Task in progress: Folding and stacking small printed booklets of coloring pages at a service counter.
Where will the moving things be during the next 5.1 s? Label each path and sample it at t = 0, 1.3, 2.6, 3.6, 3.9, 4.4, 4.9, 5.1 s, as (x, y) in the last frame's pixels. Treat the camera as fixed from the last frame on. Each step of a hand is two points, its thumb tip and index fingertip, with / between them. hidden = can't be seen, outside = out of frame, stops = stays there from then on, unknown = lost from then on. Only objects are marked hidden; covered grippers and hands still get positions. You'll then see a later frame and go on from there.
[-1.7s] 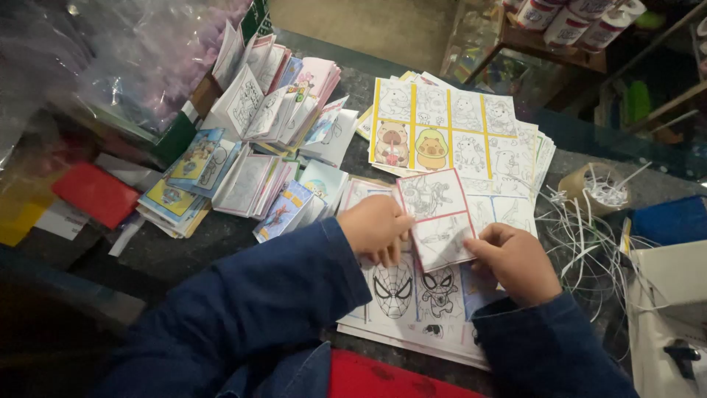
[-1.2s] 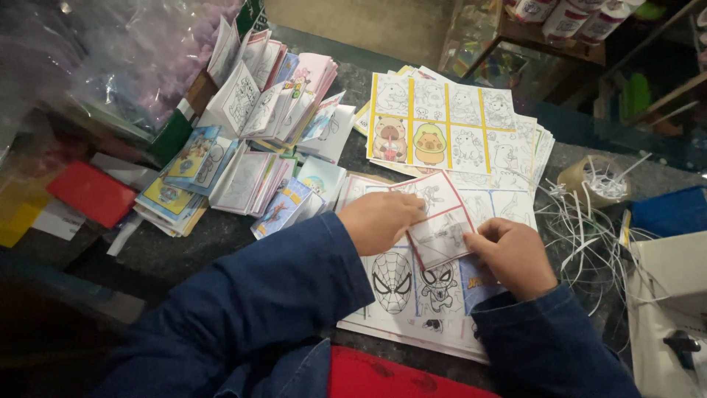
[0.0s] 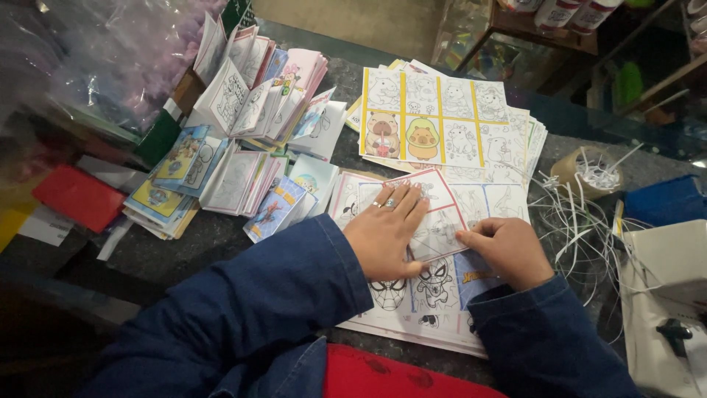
left hand: (425, 268)/(421, 199) (406, 254)/(424, 205) (424, 257)/(420, 200) (423, 256)/(427, 205) (417, 258)/(417, 207) (388, 248)/(388, 223) (404, 278)/(401, 216) (392, 308)/(410, 240)
right hand: (460, 237)/(472, 245) (459, 239)/(476, 247) (462, 236)/(479, 241) (469, 228)/(453, 203) (471, 227)/(453, 202) (472, 215)/(463, 199) (446, 208)/(460, 200) (446, 209)/(458, 201)

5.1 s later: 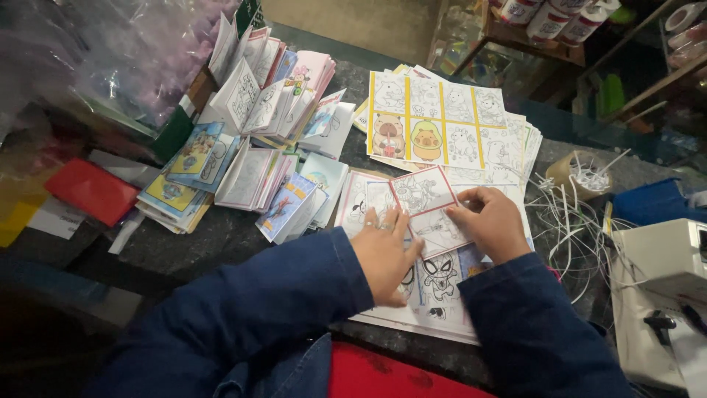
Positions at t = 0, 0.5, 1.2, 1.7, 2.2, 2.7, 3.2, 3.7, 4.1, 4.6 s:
red Spider-Man booklet: (432, 212) (438, 207) (457, 216) (446, 217) (435, 239) (441, 213) (444, 212) (451, 210) (453, 204) (461, 204)
left hand: (399, 305)/(417, 240) (414, 301)/(425, 251) (424, 211)/(438, 200) (422, 212)/(434, 195) (424, 207)/(427, 210) (413, 193)/(416, 196) (419, 214)/(433, 196) (425, 222)/(430, 202) (425, 213)/(431, 197) (431, 221)/(439, 199)
right hand: (450, 210)/(461, 203) (458, 205)/(467, 204) (487, 215)/(513, 184) (472, 226)/(474, 214) (462, 245)/(460, 230) (456, 236)/(461, 214) (472, 231)/(478, 217) (471, 232)/(475, 209) (469, 233)/(471, 215) (475, 236)/(478, 218)

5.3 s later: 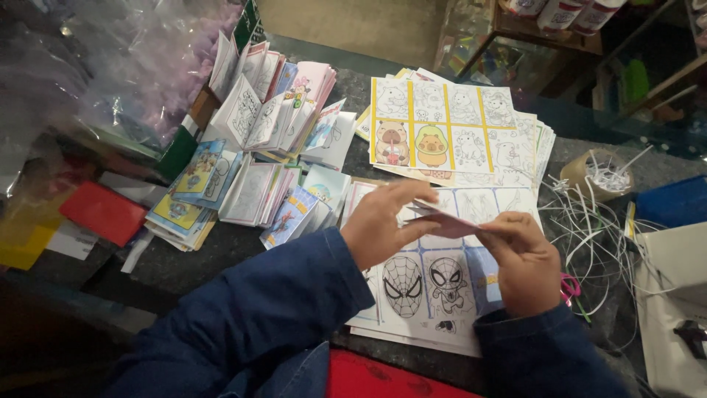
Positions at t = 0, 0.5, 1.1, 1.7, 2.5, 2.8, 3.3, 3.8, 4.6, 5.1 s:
red Spider-Man booklet: (446, 221) (459, 218) (453, 221) (431, 243) (427, 240) (423, 242) (422, 242) (431, 247) stops
left hand: (433, 224)/(432, 199) (433, 226)/(437, 208) (429, 245)/(435, 241) (416, 293)/(409, 290) (412, 306)/(414, 288) (408, 308)/(419, 281) (408, 310)/(417, 285) (409, 312)/(421, 289) (408, 311)/(424, 273) (406, 311)/(419, 280)
right hand: (482, 234)/(482, 229) (486, 227)/(482, 225) (485, 225)/(488, 207) (457, 248)/(453, 238) (439, 265)/(434, 242) (432, 250)/(428, 227) (432, 247)/(431, 215) (461, 300)/(460, 265) (432, 263)/(461, 236) (436, 262)/(451, 242)

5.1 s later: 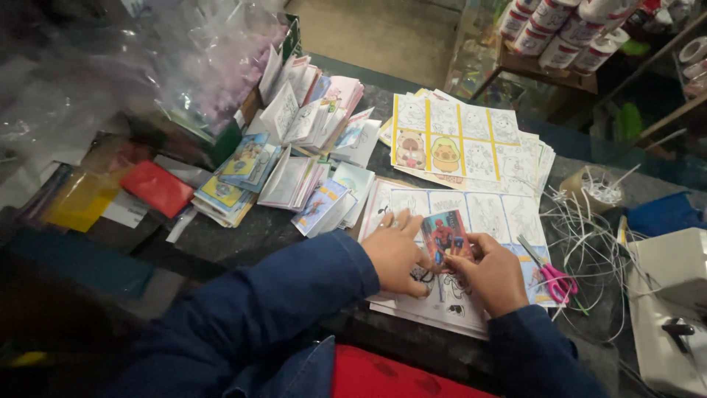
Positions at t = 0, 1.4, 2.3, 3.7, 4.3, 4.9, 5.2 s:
red Spider-Man booklet: (446, 240) (428, 246) (262, 156) (282, 183) stops
blue Spider-Man coloring sheet: (468, 243) (468, 243) (468, 243) (473, 246) (489, 231) (448, 268) (436, 270)
left hand: (422, 297)/(434, 272) (395, 239)/(416, 245) (239, 165)/(234, 132) (409, 324)/(418, 277) (411, 328)/(420, 271) (385, 234)/(380, 210) (410, 270)/(412, 241)
right hand: (449, 258)/(463, 242) (456, 284)/(443, 267) (476, 286)/(482, 272) (531, 262)/(551, 261) (579, 245)/(587, 251) (503, 344)/(493, 324) (500, 343)/(484, 327)

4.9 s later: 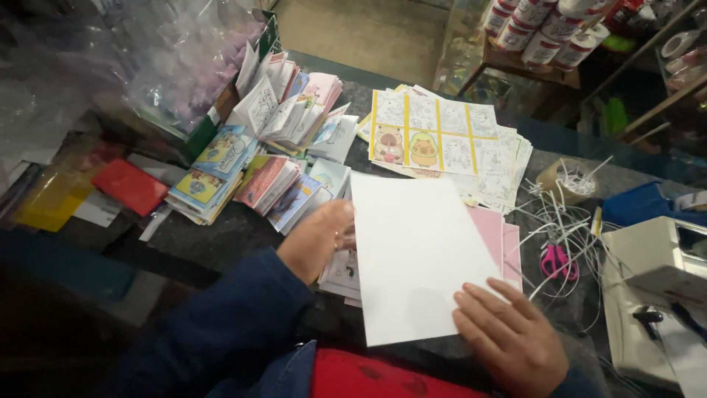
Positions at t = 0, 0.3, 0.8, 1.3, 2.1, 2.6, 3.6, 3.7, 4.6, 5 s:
blue Spider-Man coloring sheet: (420, 258) (407, 259) (406, 230) (409, 235) (437, 222) (440, 223) (453, 225) (454, 224) (463, 219) (464, 220)
left hand: (358, 226)/(355, 203) (382, 261)/(385, 232) (406, 183)/(394, 191) (409, 184)/(416, 175) (415, 206)/(425, 196) (425, 200)/(433, 198) (426, 216)/(422, 215) (437, 224)/(421, 219) (429, 212)/(421, 214) (431, 213)/(416, 214)
right hand: (469, 329)/(460, 310) (469, 329)/(453, 314) (422, 228)/(426, 223) (428, 230)/(434, 224) (503, 197)/(493, 198) (505, 199)/(499, 199) (514, 195)/(519, 192) (516, 195)/(521, 190) (533, 197)/(533, 199) (533, 197)/(536, 199)

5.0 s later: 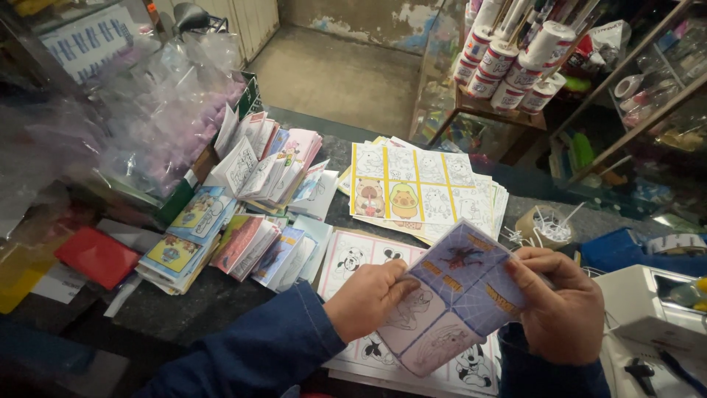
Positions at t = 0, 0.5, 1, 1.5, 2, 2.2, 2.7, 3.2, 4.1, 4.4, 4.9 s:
blue Spider-Man coloring sheet: (449, 298) (447, 303) (442, 275) (422, 251) (423, 249) (425, 250) (424, 253) (421, 251) (424, 278) (417, 295) (409, 300)
left hand: (415, 285)/(400, 285) (415, 285)/(401, 285) (402, 265)/(399, 267) (387, 243)/(394, 247) (386, 243)/(387, 246) (387, 246)/(392, 245) (386, 246)/(397, 242) (385, 241)/(394, 241) (395, 261)/(403, 265) (390, 271)/(390, 276) (386, 278)/(377, 281)
right hand: (516, 266)/(520, 268) (517, 265)/(529, 260) (473, 270)/(474, 245) (454, 275)/(461, 253) (463, 269)/(464, 262) (465, 267)/(465, 262) (462, 270)/(461, 260) (467, 266)/(465, 272) (490, 252)/(491, 250) (506, 248)/(503, 245) (442, 327)/(452, 291)

